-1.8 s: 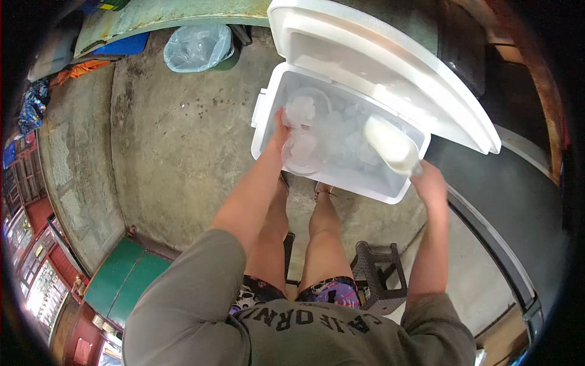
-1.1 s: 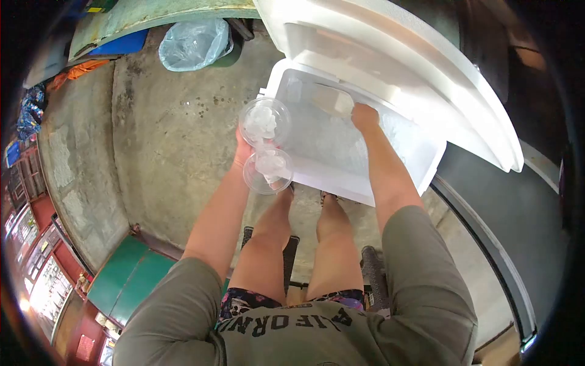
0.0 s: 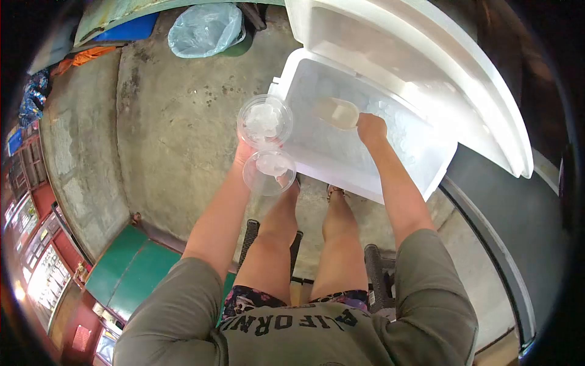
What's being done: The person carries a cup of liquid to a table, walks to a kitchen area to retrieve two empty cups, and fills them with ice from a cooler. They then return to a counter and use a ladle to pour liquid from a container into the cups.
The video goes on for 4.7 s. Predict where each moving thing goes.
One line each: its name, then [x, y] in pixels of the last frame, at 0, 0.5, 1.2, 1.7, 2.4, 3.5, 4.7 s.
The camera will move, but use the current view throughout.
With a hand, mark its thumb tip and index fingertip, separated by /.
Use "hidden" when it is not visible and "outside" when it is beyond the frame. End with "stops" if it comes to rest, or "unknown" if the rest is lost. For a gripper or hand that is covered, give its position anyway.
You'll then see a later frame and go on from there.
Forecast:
clear plastic cup: [264, 122] [262, 121] [258, 123] [258, 123] [323, 103] outside outside
clear plastic cup: [270, 170] [269, 169] [267, 172] [266, 171] [324, 154] outside outside
white ice scoop: [338, 113] [319, 113] [313, 110] [323, 113] [385, 230] hidden hidden
white cooler lid: [416, 69] [416, 69] [416, 69] [416, 69] [416, 69] [336, 126] hidden
left hand: [244, 119]/[268, 116] [242, 119]/[265, 115] [233, 124]/[260, 118] [233, 121]/[262, 117] [289, 103]/[326, 112] outside outside
right hand: [363, 123]/[361, 124] [340, 129]/[340, 128] [324, 122]/[325, 116] [355, 124]/[355, 117] [439, 274]/[444, 262] [385, 267]/[395, 243] outside

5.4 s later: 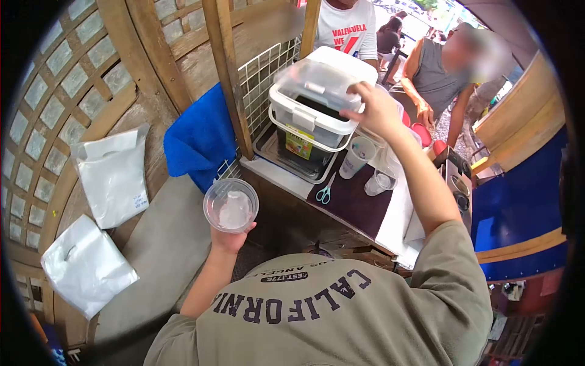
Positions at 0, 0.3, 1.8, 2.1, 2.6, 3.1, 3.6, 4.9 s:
clear plastic cup: [231, 207] [227, 198] [227, 180] [226, 178] [244, 140] [280, 72] [295, 62] [323, 69]
clear hinged drink container lid: [318, 84] [346, 40] [352, 32] stops
translucent plastic ladle: hidden [359, 99] [338, 92] [333, 97] [331, 96] [344, 89] [364, 69] [373, 25]
left hand: [205, 204]/[235, 196] [200, 214]/[226, 192] [251, 202]/[228, 175] [251, 199]/[228, 174] [265, 161]/[241, 138] [294, 91]/[275, 77] [308, 77]/[285, 64] [336, 82]/[311, 70]
right hand: [349, 107]/[356, 91] [383, 34]/[387, 32] [340, 85]/[348, 87] [342, 84]/[352, 88] [330, 78]/[332, 83] [348, 57]/[350, 67] [389, 16]/[391, 28] outside/[373, 1]

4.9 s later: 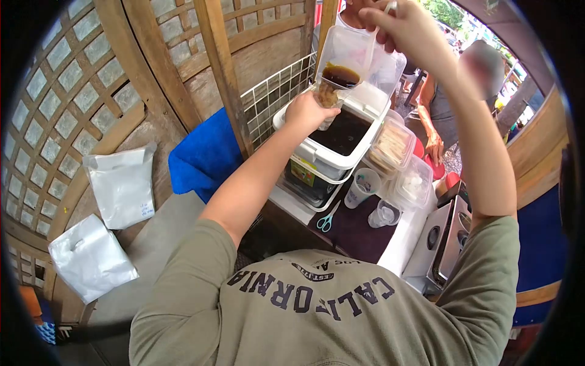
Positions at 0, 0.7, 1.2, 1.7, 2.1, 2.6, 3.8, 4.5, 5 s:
clear plastic cup: [328, 99] [311, 93] [300, 87] [300, 88] [299, 92] [304, 93] [326, 95] [323, 93] [321, 92]
translucent plastic ladle: [358, 62] [371, 64] [340, 138] [354, 132] [360, 121] [371, 71] [353, 61] [344, 58] [346, 64]
left hand: [339, 113]/[316, 98] [323, 105]/[304, 93] [312, 103]/[292, 92] [312, 104]/[294, 91] [311, 108]/[293, 94] [310, 110]/[295, 95] [334, 111]/[316, 97] [331, 109]/[315, 95] [330, 108]/[313, 95]
right hand: [363, 13]/[372, 27] [428, 35]/[424, 49] [335, 123]/[339, 123] [353, 100]/[357, 111] [388, 61]/[392, 74] outside/[424, 3] [368, 3]/[379, 20] [376, 47]/[381, 54] [378, 113]/[386, 111]

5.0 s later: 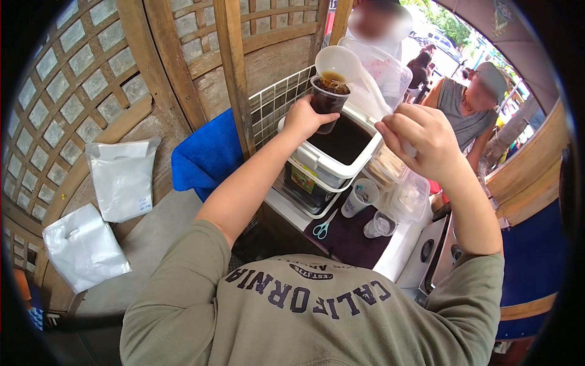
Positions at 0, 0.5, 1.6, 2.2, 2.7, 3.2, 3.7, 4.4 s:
clear plastic cup: [328, 102] [324, 101] [437, 93] [450, 120] [456, 126] [456, 125] [451, 118] [444, 124]
translucent plastic ladle: [358, 78] [384, 80] hidden hidden hidden hidden hidden [339, 138]
left hand: [336, 117]/[320, 104] [333, 118]/[316, 103] [433, 106]/[416, 88] [444, 132]/[431, 117] [447, 138]/[437, 123] [445, 140]/[436, 123] [443, 135]/[428, 109] [372, 244]/[368, 213]
right hand: [385, 127]/[393, 126] [452, 65]/[444, 75] [347, 135]/[349, 140] [345, 140]/[348, 140] [352, 136]/[354, 141] [349, 133]/[351, 137] [349, 129]/[350, 133] [330, 130]/[333, 133]

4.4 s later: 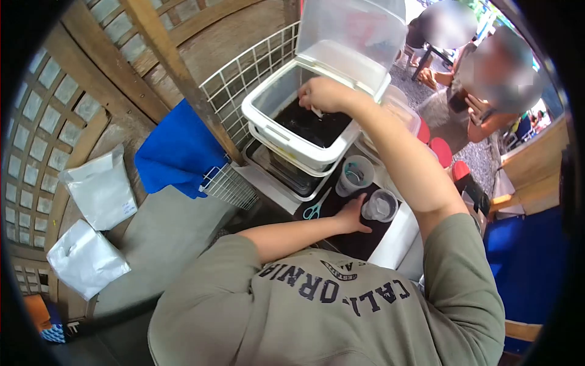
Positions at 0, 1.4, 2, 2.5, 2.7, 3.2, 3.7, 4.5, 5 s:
clear plastic cup: [379, 207] [220, 103] [251, 75] [282, 73] [292, 73] [287, 75] [223, 76] [184, 102] [226, 79]
translucent plastic ladle: [316, 112] [333, 119] [345, 50] [328, 40] [320, 44] [296, 77] [329, 64] [292, 111] [320, 97]
left hand: [369, 231]/[365, 193] [246, 109]/[228, 82] [275, 86]/[252, 64] [303, 89]/[281, 64] [310, 90]/[285, 65] [309, 80]/[287, 66] [257, 78]/[241, 64] [216, 103]/[200, 81] [255, 82]/[239, 65]
right hand: [303, 103]/[309, 107] [355, 51]/[360, 65] unknown

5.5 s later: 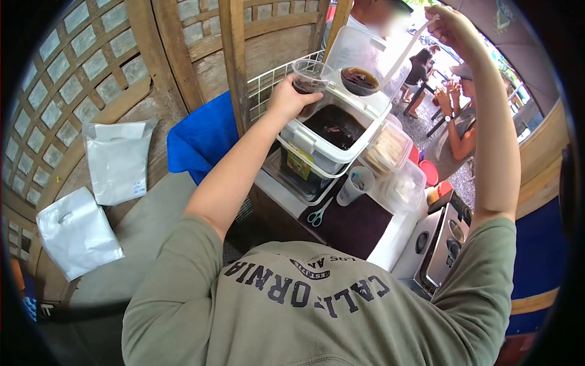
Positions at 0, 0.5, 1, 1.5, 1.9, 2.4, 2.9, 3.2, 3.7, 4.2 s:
clear plastic cup: [310, 82] [327, 91] [331, 91] [333, 89] [331, 86] [329, 84] [323, 84] [294, 89] [226, 150] [236, 160]
translucent plastic ladle: [382, 76] [370, 60] [368, 61] [370, 57] [370, 46] [359, 52] [381, 49] [358, 100] [324, 123] [356, 132]
left hand: [319, 97]/[302, 79] [339, 102]/[322, 85] [338, 104]/[321, 89] [342, 100]/[325, 86] [342, 96]/[327, 82] [339, 94]/[323, 81] [332, 96]/[319, 83] [308, 104]/[291, 86] [243, 172]/[226, 146] [254, 187]/[239, 158]
right hand: [429, 10]/[429, 20] outside outside/[399, 14] [389, 1]/[391, 16] [380, 22]/[395, 40] [382, 120]/[391, 115] [442, 76]/[439, 83] [386, 70]/[387, 80] [321, 102]/[324, 109] [373, 114]/[374, 110]

